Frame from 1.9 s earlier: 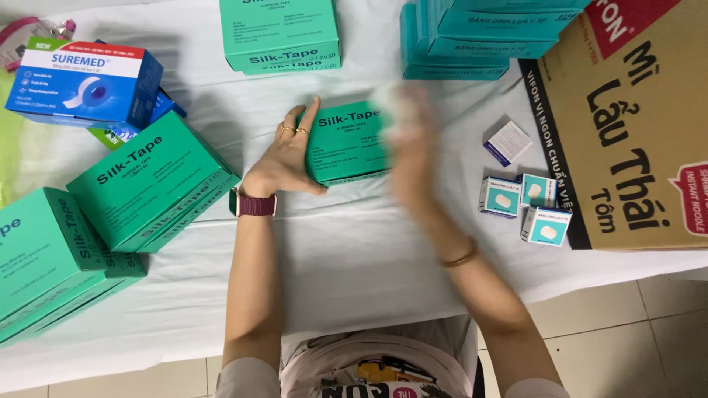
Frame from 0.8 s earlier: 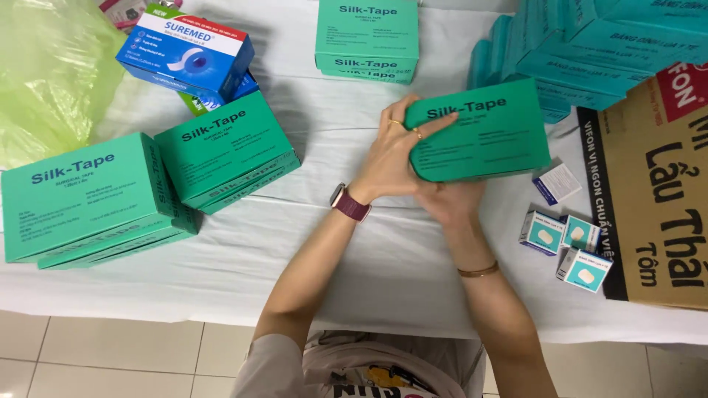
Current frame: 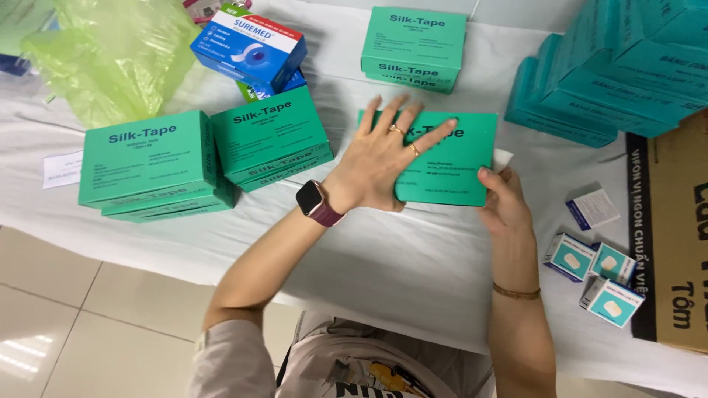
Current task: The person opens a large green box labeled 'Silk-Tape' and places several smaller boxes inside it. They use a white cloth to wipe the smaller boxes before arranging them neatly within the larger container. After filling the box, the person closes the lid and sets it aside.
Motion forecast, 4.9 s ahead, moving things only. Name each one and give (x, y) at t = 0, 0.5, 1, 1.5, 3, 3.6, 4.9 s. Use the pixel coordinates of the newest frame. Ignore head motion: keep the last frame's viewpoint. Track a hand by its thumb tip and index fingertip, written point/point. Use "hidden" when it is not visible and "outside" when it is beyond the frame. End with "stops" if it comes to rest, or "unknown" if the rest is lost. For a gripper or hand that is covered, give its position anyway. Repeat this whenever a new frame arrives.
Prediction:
white cloth: (501, 160) (456, 181) (460, 182) (462, 182) (487, 187) (501, 183) (472, 224)
large green Silk-Tape box: (434, 157) (277, 129) (266, 120) (265, 124) (247, 136) stops
large green Silk-Tape box with hinged lid: (415, 42) (415, 42) (415, 42) (415, 42) (415, 42) (401, 53) (504, 165)
left hand: (400, 200)/(452, 117) (271, 173)/(284, 83) (255, 166)/(264, 81) (286, 155)/(296, 94) (377, 137)/(377, 103) (386, 60)/(382, 75) (461, 228)/(495, 138)
right hand: (484, 172)/(476, 160) (468, 161)/(458, 157) (473, 162)/(463, 157) (474, 163)/(464, 158) (498, 157)/(493, 165) (501, 158)/(500, 162) (491, 207)/(485, 177)

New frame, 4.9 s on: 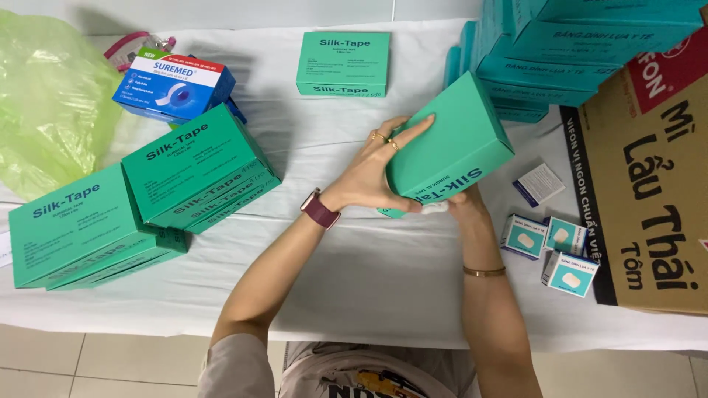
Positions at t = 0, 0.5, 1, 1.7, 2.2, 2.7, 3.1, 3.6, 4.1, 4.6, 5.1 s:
white cloth: (436, 206) (437, 198) (450, 223) (459, 213) (480, 211) (489, 206) (495, 207) (486, 214) (476, 221) (412, 135) (402, 122)
large green Silk-Tape box with hinged lid: (448, 144) (424, 145) (427, 176) (454, 153) (454, 147) (454, 148) (459, 140) (494, 133) (378, 81) (348, 116) (353, 138)
small Silk-Tape box: hidden hidden hidden hidden hidden hidden hidden hidden hidden (377, 198) (396, 210)
left hand: (418, 212)/(429, 120) (401, 188)/(412, 119) (398, 220)/(414, 158) (435, 210)/(439, 143) (435, 200)/(441, 133) (432, 196)/(436, 133) (434, 193)/(432, 123) (445, 201)/(468, 126) (369, 160)/(334, 80) (343, 159)/(356, 148) (402, 232)/(396, 199)
right hand: (449, 186)/(441, 158) (441, 177)/(442, 143) (438, 213)/(445, 165) (452, 196)/(481, 156) (478, 192)/(478, 177) (492, 170)/(487, 178) (460, 199)/(541, 162) (423, 232)/(508, 176) (457, 202)/(514, 172) (403, 113)/(412, 123) (390, 103)/(395, 97)

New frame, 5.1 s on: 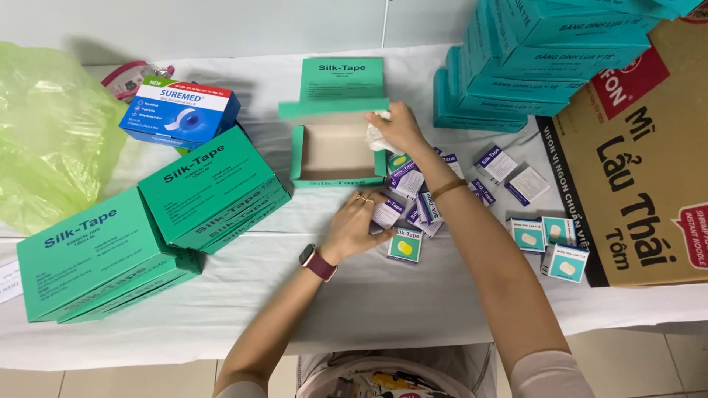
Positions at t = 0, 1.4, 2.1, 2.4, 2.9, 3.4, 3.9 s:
white cloth: (381, 134) (452, 171) (432, 171) (400, 162) (368, 150) (378, 145) (388, 136)
small Silk-Tape box: (385, 212) (419, 190) (403, 174) hidden hidden hidden hidden
left hand: (392, 232)/(384, 203) (408, 214)/(434, 158) (401, 196)/(408, 143) (341, 160)/(354, 124) (343, 195)/(347, 184) (347, 188)/(349, 177) (326, 204)/(356, 169)
right hand: (369, 117)/(373, 112) (431, 192)/(429, 159) (409, 179)/(411, 153) (385, 176)/(399, 144) (369, 173)/(356, 138) (370, 158)/(365, 140) (371, 155)/(379, 142)

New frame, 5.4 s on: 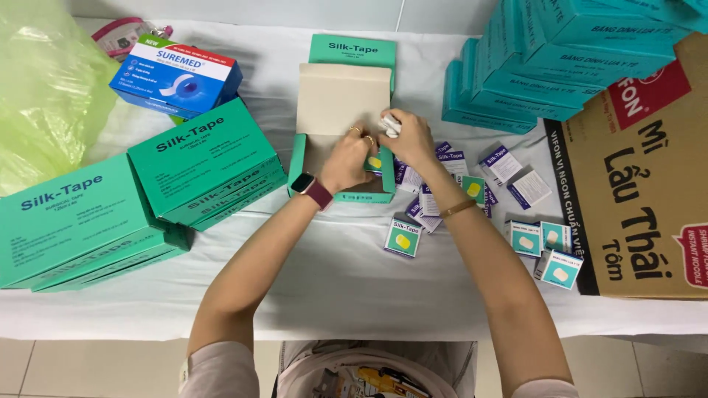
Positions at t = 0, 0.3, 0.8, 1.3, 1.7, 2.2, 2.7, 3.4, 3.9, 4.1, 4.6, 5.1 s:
white cloth: (391, 125) (403, 124) (419, 146) (473, 135) (418, 159) (442, 173) (420, 190) (466, 169) (479, 171) (492, 169) (469, 187) (411, 180)
small Silk-Tape box: (374, 164) (369, 159) (366, 148) stops
small Silk-Tape box: hidden (408, 173) (408, 173) (393, 159) (401, 168) (411, 191) (397, 191) (350, 175) (360, 176) (362, 174) (376, 164) (376, 164)
small Silk-Tape box: (472, 190) (472, 190) (472, 190) (472, 190) (472, 190) (472, 190) (472, 190) (472, 190) (472, 190) (472, 190) (461, 175) (415, 198)
left hand: (369, 177)/(372, 155) (378, 190)/(370, 165) (360, 186)/(347, 174) (381, 159)/(389, 148) (383, 168)/(397, 161) (402, 210)/(412, 160) (384, 204)/(396, 165) (338, 195)/(334, 163) (346, 192)/(339, 179) (349, 188)/(347, 179) (385, 195)/(383, 158) (409, 227)/(418, 184)
right hand: (378, 137)/(385, 117) (388, 132)/(395, 114) (411, 171)/(416, 124) (448, 145)/(460, 125) (415, 161)/(415, 132) (426, 171)/(414, 163) (401, 186)/(396, 174) (458, 157)/(450, 157) (469, 161)/(464, 158) (474, 164)/(486, 159) (440, 208)/(452, 167) (435, 190)/(398, 180)

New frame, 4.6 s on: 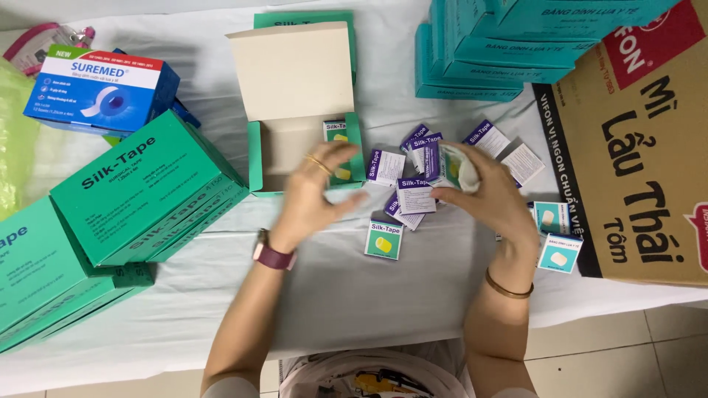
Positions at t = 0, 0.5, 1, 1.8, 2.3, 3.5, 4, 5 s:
white cloth: (462, 168) (396, 165) (417, 188) (399, 174) (432, 156) (419, 166) (412, 172) (421, 163)
small Silk-Tape box: (447, 166) (392, 202) (393, 183) (371, 179) (312, 169) stops
small Silk-Tape box: (416, 196) (416, 196) (416, 196) (416, 196) (416, 196) (386, 182) (383, 178) (310, 121)
left hand: (364, 191)/(355, 150) (395, 223)/(398, 178) (382, 210)/(371, 159) (367, 199)/(372, 169) (295, 177)/(308, 159) (375, 208)/(376, 153) (385, 205)/(371, 167) (324, 146)/(290, 75)
right hand: (430, 197)/(442, 145) (423, 175)/(382, 166) (403, 178)/(384, 168) (379, 177)/(375, 177) (425, 150)/(422, 152) (425, 148)/(389, 143) (390, 176)/(382, 149) (420, 145)/(405, 156)

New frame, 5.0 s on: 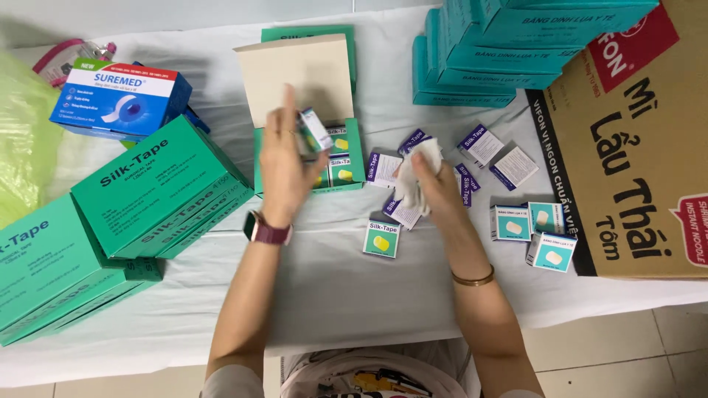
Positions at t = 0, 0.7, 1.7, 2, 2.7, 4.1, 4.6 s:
white cloth: (418, 171) (427, 169) (423, 182) (417, 161) (381, 152) (412, 175) (378, 174)
small Silk-Tape box: (313, 130) (311, 145) stops
small Silk-Tape box: (402, 210) (402, 210) (386, 188) (392, 186) (388, 160) (279, 144) (285, 144)
left hand: (326, 155)/(296, 90) (300, 161)/(310, 131) (391, 216)/(401, 159) (390, 208)/(400, 146) (387, 192)/(397, 168) (265, 160)/(274, 141) (289, 162)/(291, 136)
right hand: (417, 154)/(403, 166) (413, 167)/(416, 166) (409, 196)/(401, 170) (425, 164)/(400, 157) (377, 181)/(397, 141) (407, 163)/(406, 163) (378, 190)/(380, 156)

